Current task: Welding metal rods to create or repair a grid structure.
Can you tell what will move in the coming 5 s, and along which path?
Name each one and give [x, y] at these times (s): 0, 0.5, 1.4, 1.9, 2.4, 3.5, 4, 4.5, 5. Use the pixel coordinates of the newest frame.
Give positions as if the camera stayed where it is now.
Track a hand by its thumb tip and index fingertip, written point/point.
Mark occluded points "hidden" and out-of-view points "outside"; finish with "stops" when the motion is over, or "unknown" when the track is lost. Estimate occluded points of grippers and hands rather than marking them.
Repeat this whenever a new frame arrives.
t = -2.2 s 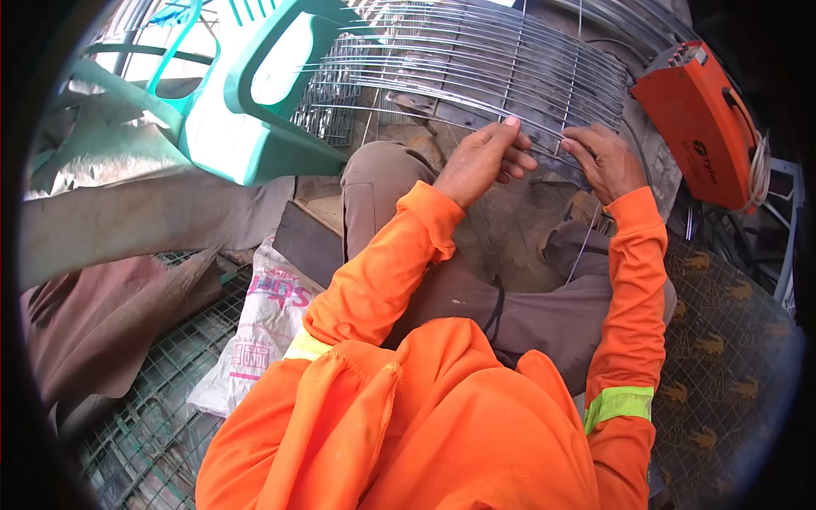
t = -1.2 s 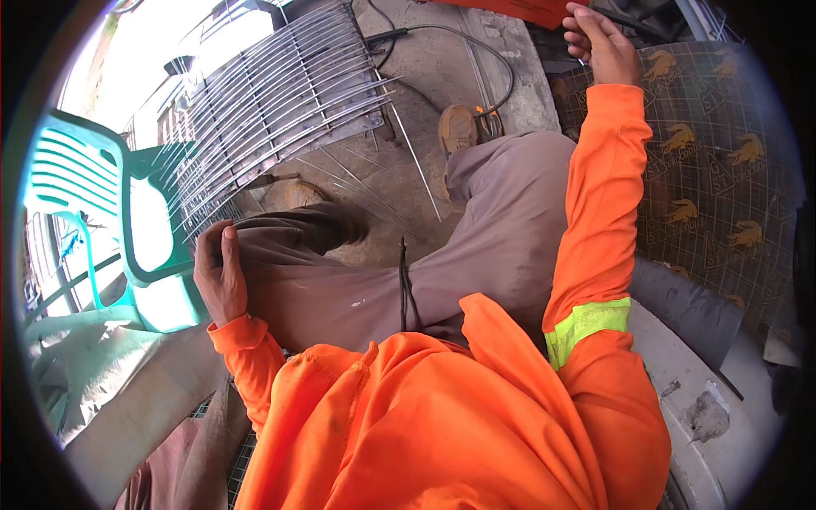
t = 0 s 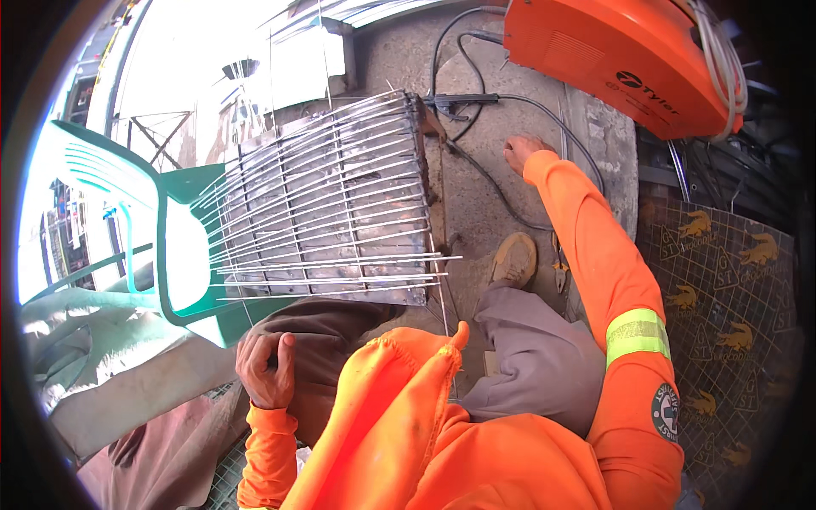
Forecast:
black electrode holder with welding rod: [462, 99] [512, 134] [703, 382] outside outside outside outside outside outside
left hand: [286, 336]/[280, 344] [276, 332]/[272, 335] [309, 342]/[305, 334] [317, 327]/[311, 311] [321, 237]/[317, 226] [342, 264]/[335, 250] [340, 261]/[333, 250] [340, 239]/[327, 227] [359, 242]/[361, 221]
right hand: [508, 152]/[510, 149] [496, 104]/[496, 91] [692, 337]/[710, 306] outside/[676, 481] [587, 460]/[615, 420] [580, 452]/[609, 415] [578, 447]/[605, 412] stops

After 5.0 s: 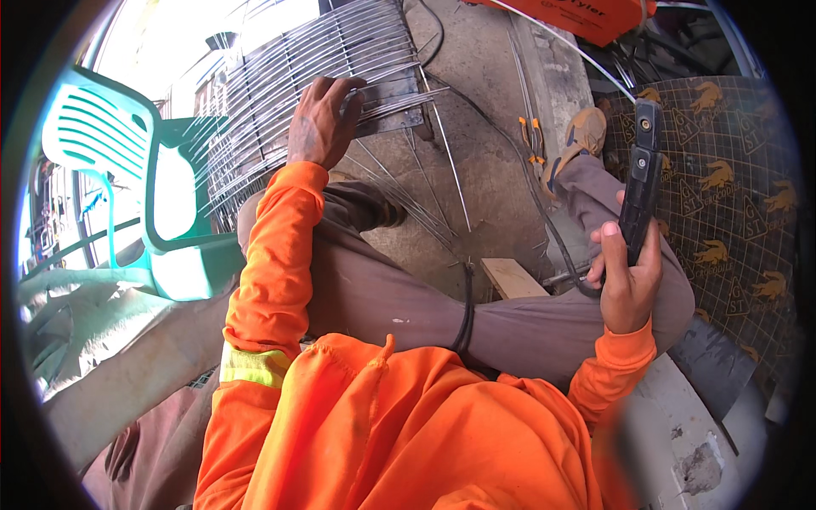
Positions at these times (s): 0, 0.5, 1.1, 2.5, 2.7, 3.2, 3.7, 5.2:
black electrode holder with welding rod: [641, 181] [640, 182] [639, 186] [636, 202] [634, 200] stops
right hand: [614, 223]/[619, 197] [613, 225]/[618, 199] [612, 228]/[617, 200] [614, 243]/[614, 231] [614, 240]/[612, 230] [609, 235]/[609, 218] [617, 233]/[618, 206] [609, 236]/[611, 225]

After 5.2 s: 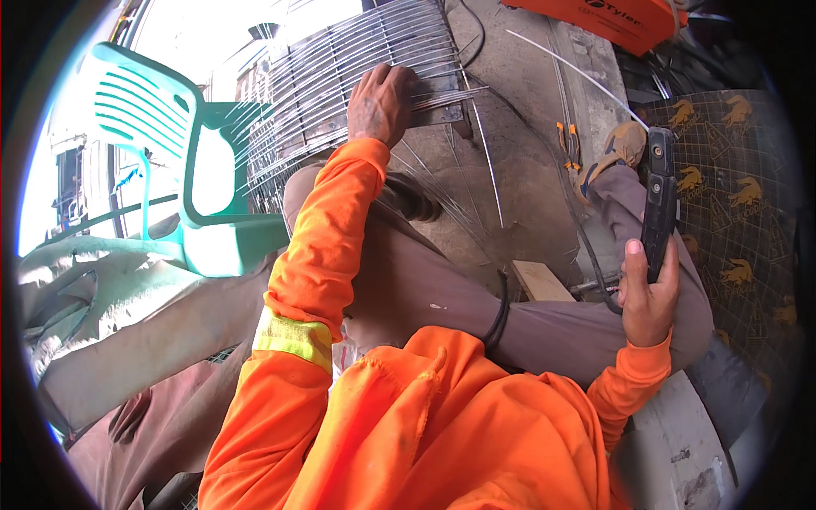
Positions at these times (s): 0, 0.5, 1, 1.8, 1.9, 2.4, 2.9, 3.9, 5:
black electrode holder with welding rod: [659, 204] [655, 204] [653, 204] [650, 200] [650, 200] [643, 176] [612, 149] [622, 137] [624, 111]
right hand: [636, 241]/[639, 231] [634, 242]/[635, 231] [633, 242]/[635, 229] [630, 241]/[632, 230] [630, 242]/[632, 230] [631, 210]/[622, 207] [609, 172]/[593, 177] [618, 155]/[604, 171] [629, 133]/[614, 148]

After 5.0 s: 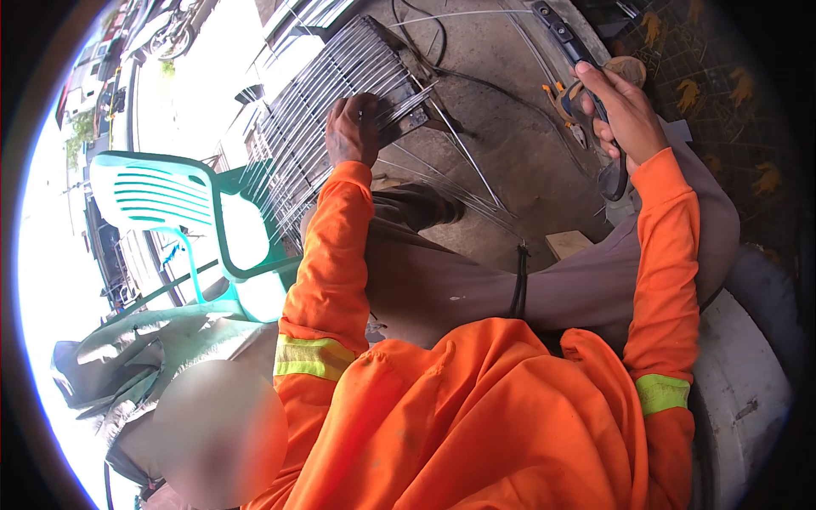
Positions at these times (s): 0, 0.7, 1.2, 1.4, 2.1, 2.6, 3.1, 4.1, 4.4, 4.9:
black electrode holder with welding rod: [570, 47] [574, 45] [566, 48] [568, 49] [646, 181] [628, 182] stops
right hand: [583, 68]/[580, 90] [586, 64]/[585, 90] [580, 69]/[579, 96] [581, 72]/[581, 100] [637, 229]/[633, 212] [624, 223]/[619, 213] [622, 225]/[618, 217] [621, 224]/[618, 215] [621, 224]/[618, 210] unknown

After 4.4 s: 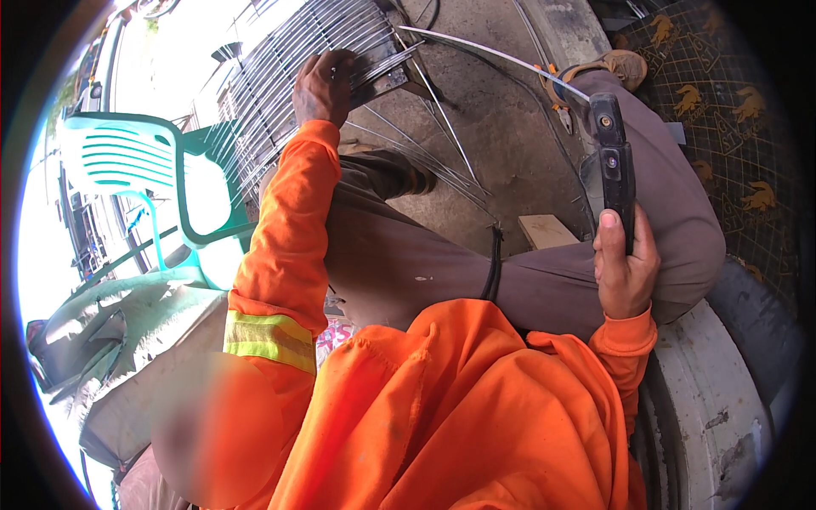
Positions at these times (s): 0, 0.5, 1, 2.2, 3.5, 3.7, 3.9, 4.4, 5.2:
black electrode holder with welding rod: [616, 170] [617, 169] [618, 169] [582, 60] [568, 9] [569, 8] [569, 8] [575, 12] [611, 165]

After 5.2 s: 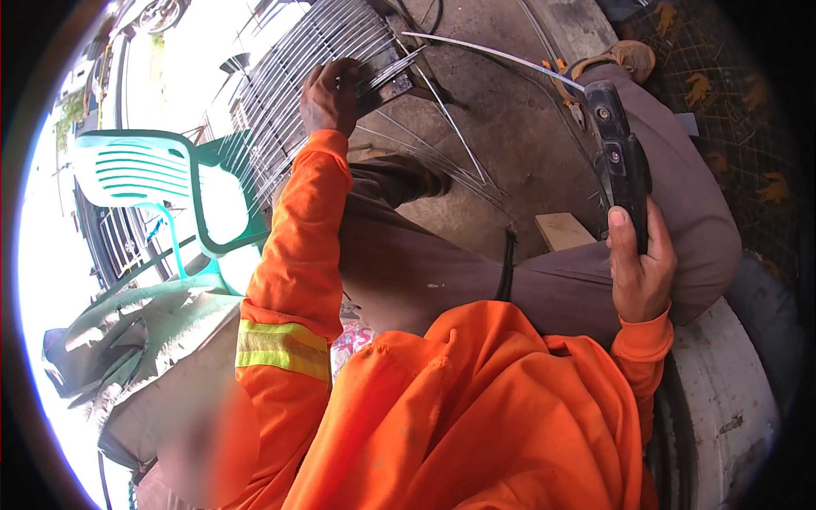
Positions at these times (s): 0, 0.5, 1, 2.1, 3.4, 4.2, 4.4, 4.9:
black electrode holder with welding rod: [622, 163] [613, 158] [628, 163] [619, 162] [622, 160] [558, 186] [601, 164] [651, 147]
left hand: [354, 69]/[355, 66] [340, 78]/[342, 71] [354, 71]/[356, 68] [354, 69]/[355, 66] [354, 73]/[355, 70] [357, 73]/[358, 67] stops
right hand: [618, 212]/[620, 191] [616, 214]/[618, 192] [623, 214]/[623, 192] [616, 212]/[617, 191] [621, 210]/[610, 199] [604, 229]/[621, 171] [615, 219]/[622, 180] [656, 166]/[630, 161]

